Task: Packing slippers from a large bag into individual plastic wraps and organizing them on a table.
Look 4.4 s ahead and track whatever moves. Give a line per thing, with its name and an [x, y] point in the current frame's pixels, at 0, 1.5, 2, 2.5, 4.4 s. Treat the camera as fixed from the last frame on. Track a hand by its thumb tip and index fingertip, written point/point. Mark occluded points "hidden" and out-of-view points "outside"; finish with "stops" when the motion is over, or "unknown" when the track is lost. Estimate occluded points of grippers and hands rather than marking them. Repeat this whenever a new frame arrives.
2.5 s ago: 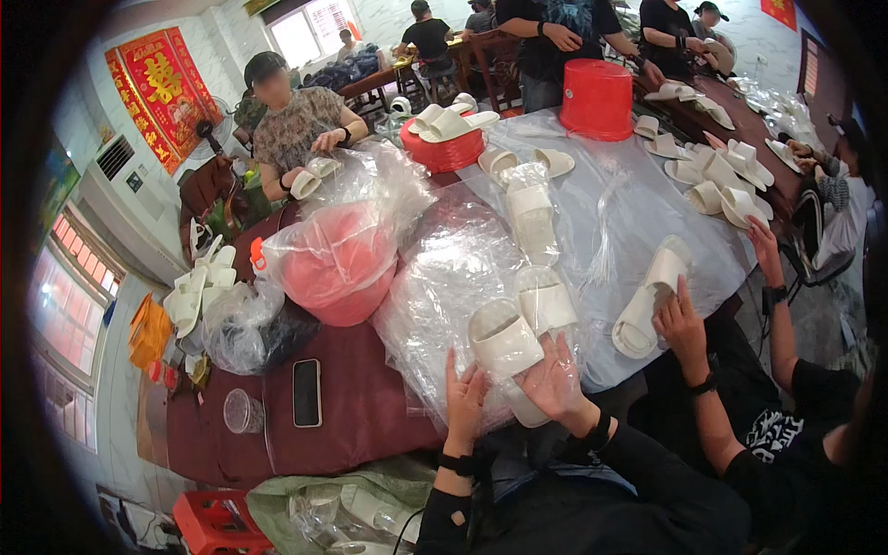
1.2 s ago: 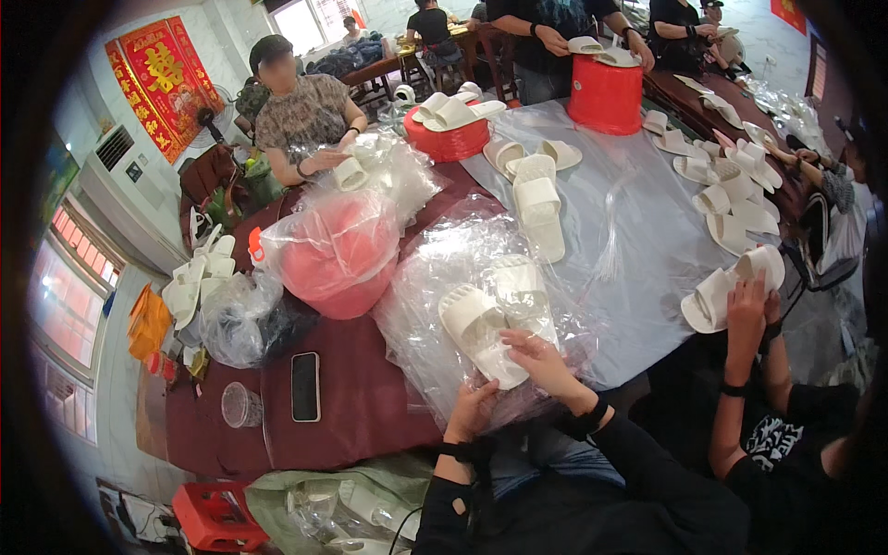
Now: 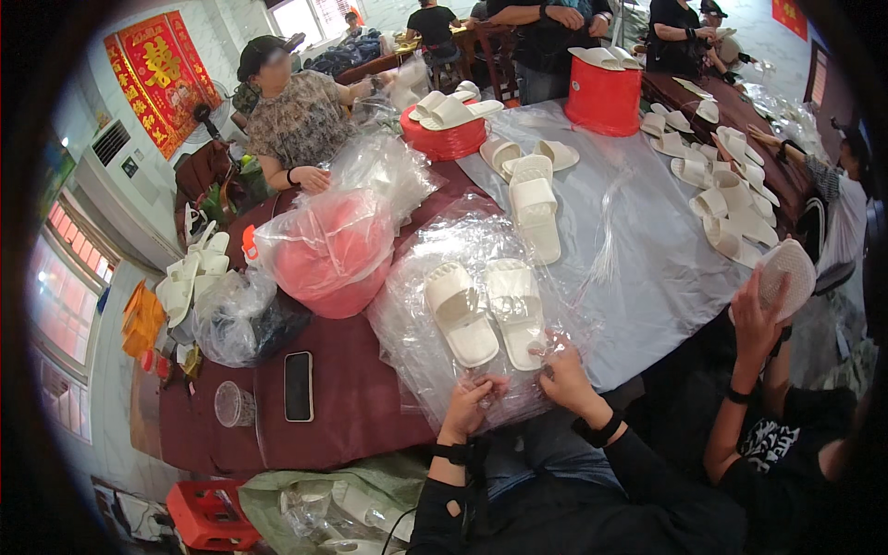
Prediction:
pair of white slippers: [488, 314] [484, 309] [484, 309] [458, 314] [405, 422]
clear plastic bag: [488, 319] [494, 327] [492, 324] [462, 322] [405, 438]
left hand: [490, 383]/[494, 372] [483, 376]/[491, 368] [481, 379]/[483, 360] [475, 377]/[483, 365] [480, 442]/[467, 424]
right hand: [542, 372]/[533, 350] [559, 380]/[564, 366] [573, 348]/[574, 334] [491, 379]/[484, 371] [511, 371]/[508, 353]

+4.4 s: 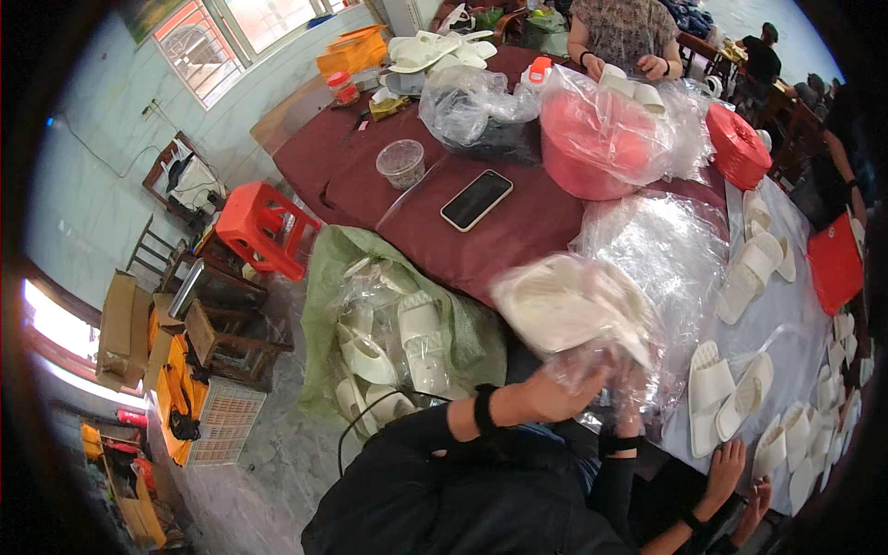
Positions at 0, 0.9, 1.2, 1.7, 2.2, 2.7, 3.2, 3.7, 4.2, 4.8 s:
pair of white slippers: [572, 308] [382, 327] [375, 332] [363, 324] [385, 326] stops
clear plastic bag: [577, 319] [396, 334] [392, 337] [382, 338] [398, 337] stops
large green woven sack: [393, 340] [393, 340] [393, 340] [393, 340] [393, 340] [400, 348] [404, 320] [401, 333] [414, 326] [518, 311]
left hand: [589, 381]/[600, 359] [421, 331]/[419, 326] [413, 344]/[416, 342] [410, 343]/[413, 348] [362, 345]/[350, 339] [299, 318]/[296, 329] [263, 265]/[273, 274] [299, 288]/[290, 302] [312, 292]/[297, 299] [340, 290]/[321, 271]

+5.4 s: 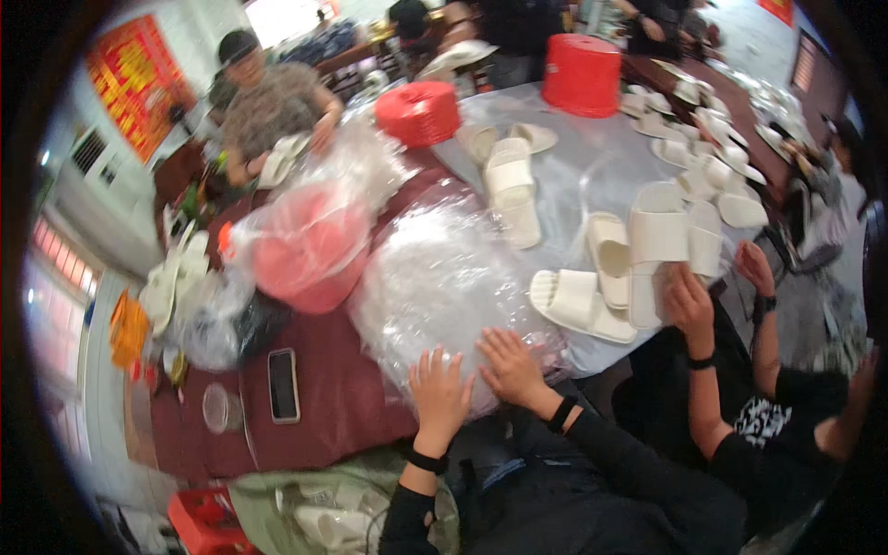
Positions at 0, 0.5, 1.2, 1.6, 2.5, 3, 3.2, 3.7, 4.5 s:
pair of white slippers: [594, 284] [594, 284] [594, 284] [594, 284] [590, 279] [590, 266] [593, 265] [606, 259] [476, 306]
pair of white slippers: [670, 247] [670, 247] [670, 247] [581, 260] [532, 211] stops
right hand: [486, 365]/[485, 340] [482, 369]/[482, 344] [558, 298]/[564, 280] [563, 263]/[576, 242] [585, 294]/[578, 279] [587, 265]/[593, 250] [592, 256]/[589, 243] [621, 247]/[615, 235] [512, 292]/[497, 265]

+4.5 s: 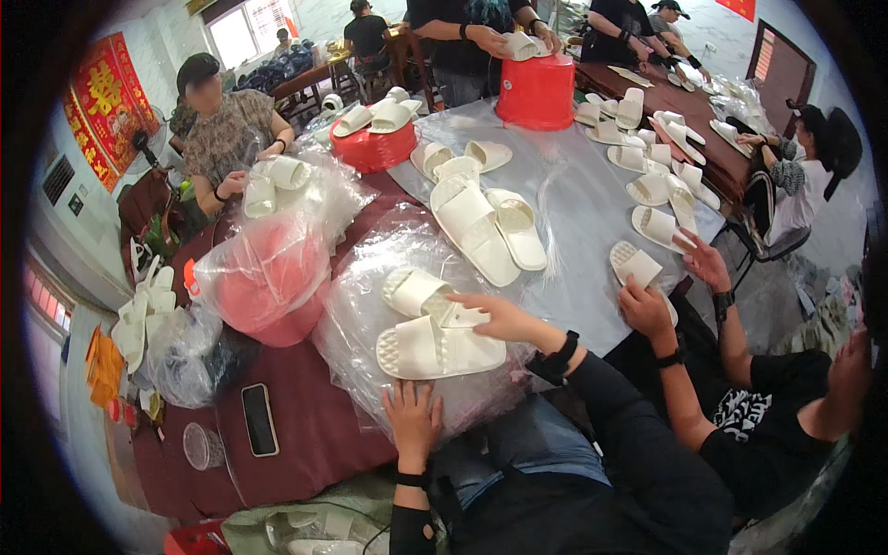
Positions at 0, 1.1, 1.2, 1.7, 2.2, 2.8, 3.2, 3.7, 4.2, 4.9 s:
pair of white slippers: [438, 330] [437, 328] [437, 328] [437, 328] [437, 328] [435, 341] [436, 337] [424, 334] [468, 449] [487, 421]
left hand: [439, 400]/[429, 382] [440, 410]/[429, 393] [440, 408]/[429, 390] [437, 405]/[427, 386] [438, 405]/[427, 386] [452, 413]/[432, 388] [457, 414]/[433, 387] [456, 410]/[440, 384] [434, 402]/[428, 378] [408, 393]/[410, 375]
right hand: [473, 313]/[456, 287] [582, 219]/[585, 214] [579, 224]/[583, 219] [492, 238]/[493, 225] [473, 284]/[471, 272] [413, 334]/[408, 302] [433, 342]/[433, 300] [424, 332]/[425, 323] [483, 428]/[463, 417] [501, 413]/[497, 410]

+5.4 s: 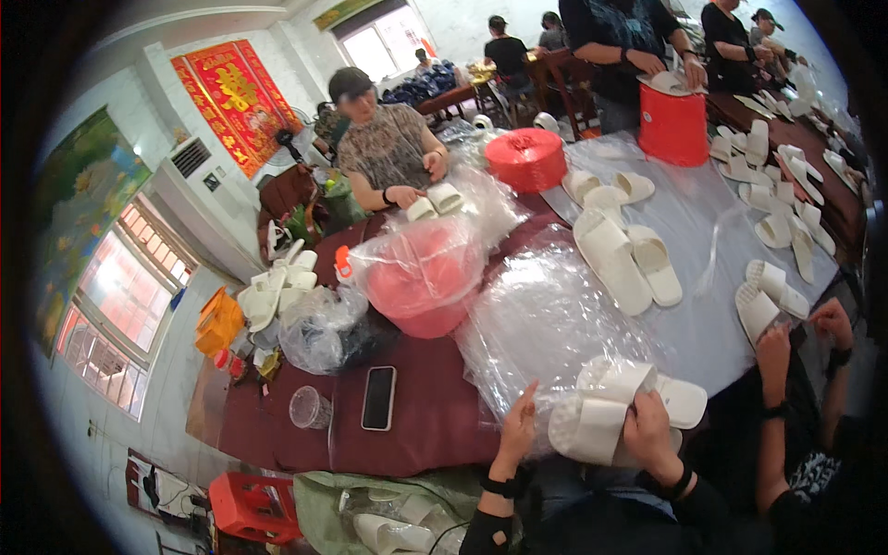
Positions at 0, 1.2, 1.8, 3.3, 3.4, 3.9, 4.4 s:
pair of white slippers: [622, 412] [586, 384] [564, 385] [566, 369] [560, 363] [557, 358] [555, 347]
clear plastic bag: [548, 340] [561, 344] [562, 353] stops
left hand: [534, 402]/[536, 384] [554, 411]/[541, 386] [521, 398]/[507, 378] [544, 410]/[553, 398] [553, 415]/[559, 403] [551, 406]/[554, 389] [551, 409]/[554, 390]
right hand: [630, 412]/[631, 409] [599, 384]/[604, 391] [574, 394]/[578, 381] [567, 421]/[564, 391] [565, 412]/[561, 384] [597, 409]/[587, 372] [596, 401]/[588, 369]

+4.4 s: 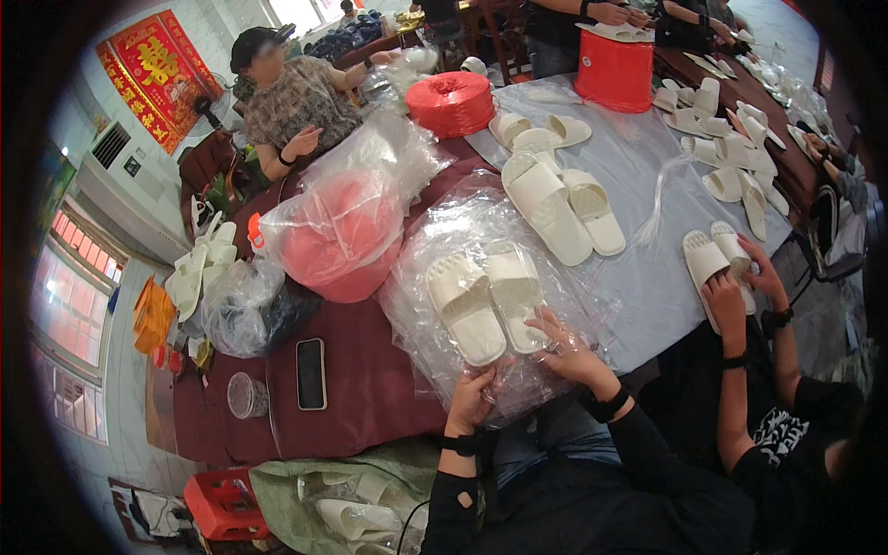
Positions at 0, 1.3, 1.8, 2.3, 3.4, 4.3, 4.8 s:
pair of white slippers: [490, 302] [301, 492] [326, 534] [382, 503] stops
clear plastic bag: [494, 314] [322, 490] outside [383, 514] stops
large green woven sack: [341, 505] [341, 505] [341, 505] [341, 505] [375, 514] [357, 522] [361, 524]
left hand: [493, 370]/[493, 350] [369, 510]/[354, 484] outside outside [348, 538]/[336, 529] outside [364, 550]/outside
right hand: [540, 359]/[527, 327] [502, 353]/[494, 325] [499, 352]/[490, 323] unknown

